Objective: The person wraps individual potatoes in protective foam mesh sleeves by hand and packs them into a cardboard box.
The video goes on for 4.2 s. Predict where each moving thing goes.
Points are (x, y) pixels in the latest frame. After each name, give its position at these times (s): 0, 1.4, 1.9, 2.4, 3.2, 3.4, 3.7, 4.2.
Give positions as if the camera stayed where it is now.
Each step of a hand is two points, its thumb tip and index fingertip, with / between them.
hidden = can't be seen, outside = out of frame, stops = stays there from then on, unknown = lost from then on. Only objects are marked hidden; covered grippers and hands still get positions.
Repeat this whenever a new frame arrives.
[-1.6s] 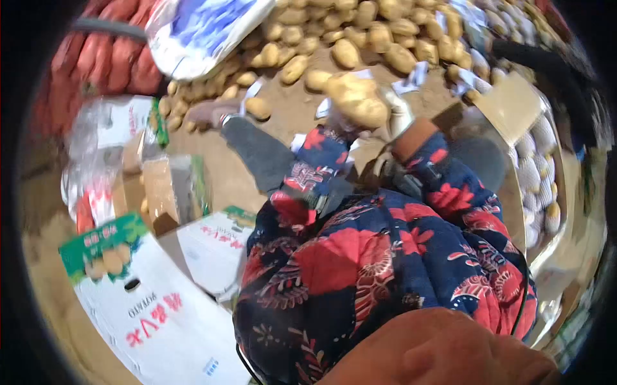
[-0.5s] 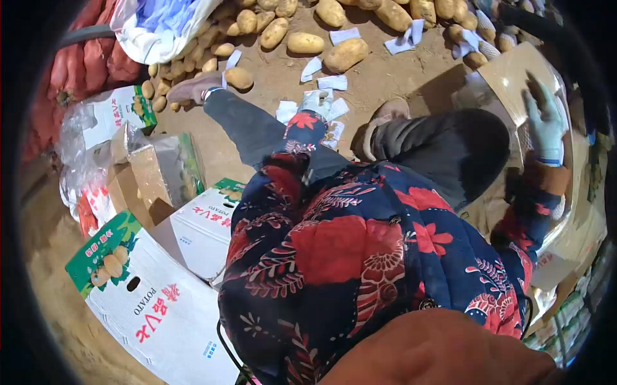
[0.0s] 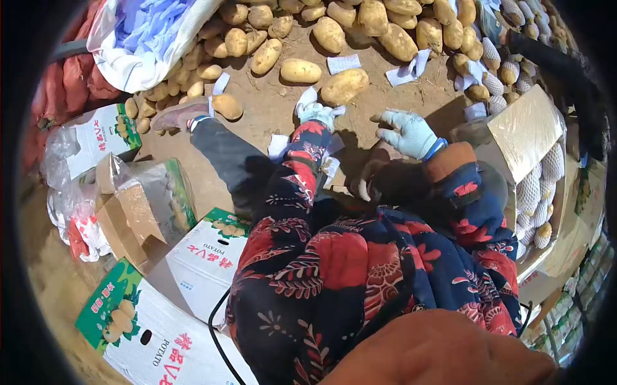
white foam mesh sleeve: hidden (352, 162) (367, 116) (436, 128) (555, 235) (540, 217) (568, 211) hidden
long yellow potato: hidden (230, 43) (248, 35) (411, 109) (560, 242) (545, 223) (575, 225) hidden
left hand: (335, 104)/(338, 98) (330, 71)/(325, 65) (249, 31)/(246, 33) (377, 90)/(390, 88) (528, 197)/(541, 184) (533, 194)/(548, 181) (516, 199)/(528, 185) (522, 198)/(534, 188)
right hand: (382, 131)/(378, 118) (358, 162)/(352, 160) (374, 117)/(368, 115) (444, 118)/(415, 98) (558, 243)/(562, 226) (545, 215)/(546, 199) (564, 225)/(576, 207) (528, 175)/(532, 153)

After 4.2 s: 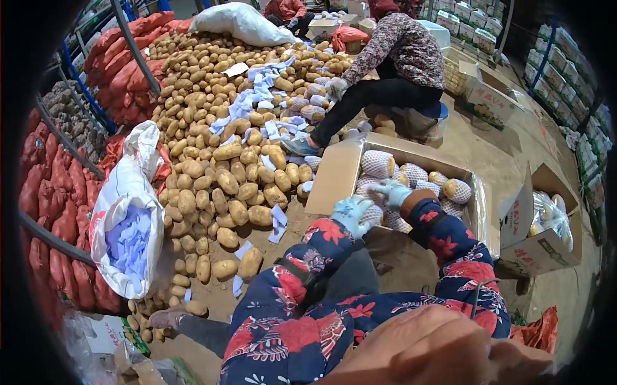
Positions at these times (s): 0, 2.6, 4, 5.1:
white foam mesh sleeve: hidden (242, 292) (346, 225) hidden
left hand: (372, 222)/(373, 205) (192, 262)/(185, 266) (298, 263)/(298, 256) (290, 244)/(284, 237)
right hand: (386, 200)/(370, 187) (241, 283)/(245, 287) (358, 228)/(353, 201) (252, 266)/(248, 259)

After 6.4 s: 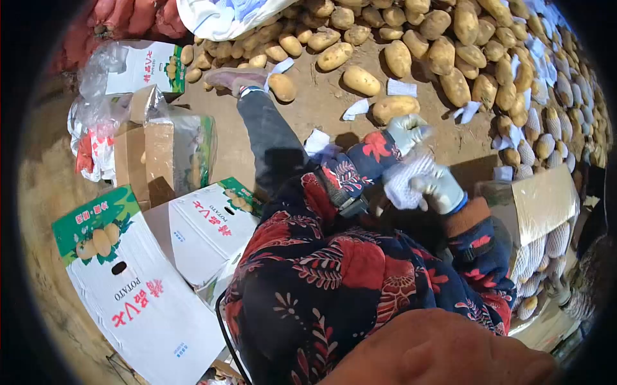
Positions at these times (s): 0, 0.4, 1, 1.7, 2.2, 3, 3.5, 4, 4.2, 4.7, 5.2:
white foam mesh sleeve: (407, 180) (409, 156) (445, 117) (513, 224) hidden hidden hidden hidden hidden hidden hidden
oval yellow potato: hidden hidden (384, 99) (520, 229) hidden hidden hidden hidden hidden hidden hidden
large oblong potato: (395, 109) (395, 109) (395, 109) (395, 109) (395, 109) (395, 109) (395, 109) (395, 109) (401, 104) (419, 120) (431, 155)
white foam mesh sleeve: hidden (350, 177) (350, 177) (350, 177) (350, 177) (373, 167) (397, 163) (383, 190) (391, 171) (456, 125) (454, 142)
left hand: (423, 125)/(423, 121) (304, 41)/(282, 47) (369, 87)/(369, 84) (501, 223)/(504, 209) (392, 122)/(390, 120) (373, 171)/(370, 166) (391, 148)/(395, 142) (416, 140)/(412, 124) (399, 122)/(404, 96) (408, 110)/(415, 106) (420, 112)/(424, 104)
right hand: (418, 184)/(404, 174) (416, 161)/(413, 165) (423, 138)/(440, 109) (515, 239)/(533, 221) (515, 284)/(521, 275) (424, 145)/(421, 133) (405, 157)/(406, 149) (392, 191)/(381, 183) (396, 175)/(387, 170) (433, 127)/(456, 107) (462, 189)/(453, 143)

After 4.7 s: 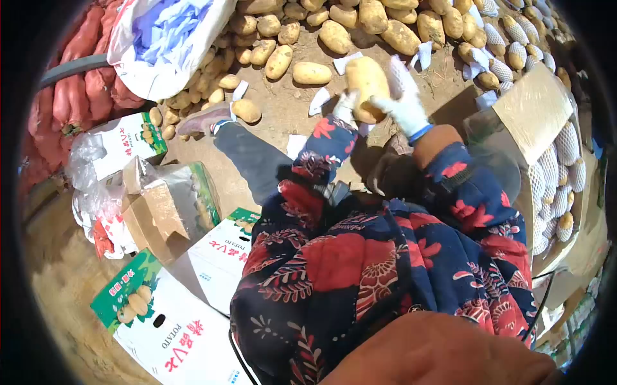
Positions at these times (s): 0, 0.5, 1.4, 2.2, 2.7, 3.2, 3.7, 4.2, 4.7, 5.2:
large oblong potato: (367, 89) (384, 120) (554, 216) hidden hidden hidden hidden hidden hidden hidden
white foam mesh sleeve: (401, 77) (406, 99) (555, 221) hidden hidden hidden hidden hidden hidden hidden
white foam mesh sleeve: (365, 128) (365, 128) (365, 128) (372, 116) (375, 121) (363, 124) (372, 127) (390, 74) (409, 92) (414, 119)
long yellow potato: (279, 62) (279, 62) (279, 62) (279, 62) (279, 62) (279, 62) (284, 57) (318, 70) (374, 105) (400, 104)
left hand: (351, 84)/(360, 76) (348, 84)/(353, 73) (397, 126)/(395, 124) (369, 127)/(364, 120) (361, 111)/(367, 109) (375, 109)/(383, 102) (290, 62)/(272, 55) (315, 71)/(315, 67) (355, 95)/(353, 78) (402, 98)/(413, 90)
right hand: (379, 89)/(397, 58) (422, 141)/(395, 98) (555, 237)/(566, 224) (407, 94)/(404, 79) (387, 116)/(385, 107) (381, 121)/(362, 110) (375, 125)/(370, 129) (374, 107)/(379, 66) (426, 99)/(393, 83) (417, 125)/(428, 84)

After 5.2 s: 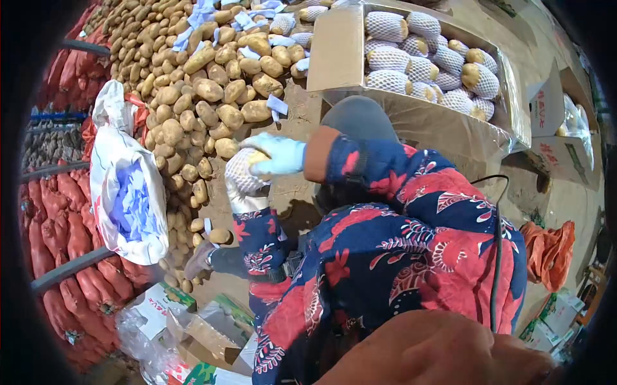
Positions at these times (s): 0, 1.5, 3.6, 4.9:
white foam mesh sleeve: hidden (254, 190) (252, 171) hidden
oval tan potato: (220, 236) (220, 236) (266, 183) hidden
left hand: (231, 169)/(242, 155) (254, 192)/(253, 192) (251, 178)/(253, 163) (235, 216)/(235, 217)
right hand: (254, 172)/(246, 143) (261, 184)/(255, 177) (242, 176)/(240, 178) (354, 75)/(333, 64)

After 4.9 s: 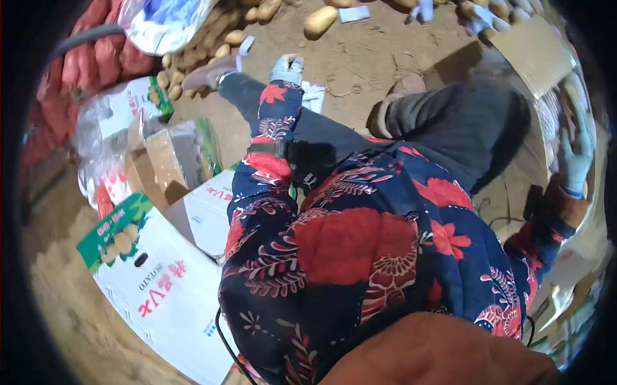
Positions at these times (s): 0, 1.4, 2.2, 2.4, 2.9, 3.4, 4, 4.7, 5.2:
white foam mesh sleeve: hidden (378, 72) (358, 66) (363, 61) (378, 11) (457, 48) hidden hidden hidden
oval yellow potato: (234, 38) (234, 38) (234, 38) (234, 35) (358, 21) (493, 70) hidden hidden hidden
white foam mesh sleeve: (246, 45) (246, 45) (246, 45) (246, 45) (246, 45) (246, 45) (246, 45) (246, 45) (274, 33)
left hand: (303, 56)/(299, 56) (367, 55)/(366, 40) (274, 26)/(262, 27) (245, 36)/(235, 38) (339, 24)/(336, 22) (430, 37)/(437, 30) (372, 56)/(373, 59) (305, 48)/(292, 40) (279, 32)/(277, 33)
right hand: (565, 118)/(568, 94) (373, 56)/(372, 49) (362, 54)/(362, 69) (368, 47)/(367, 59) (373, 22)/(380, 7) (487, 85)/(489, 55) (580, 202)/(584, 194) (386, 76)/(378, 59) (383, 69)/(380, 57)

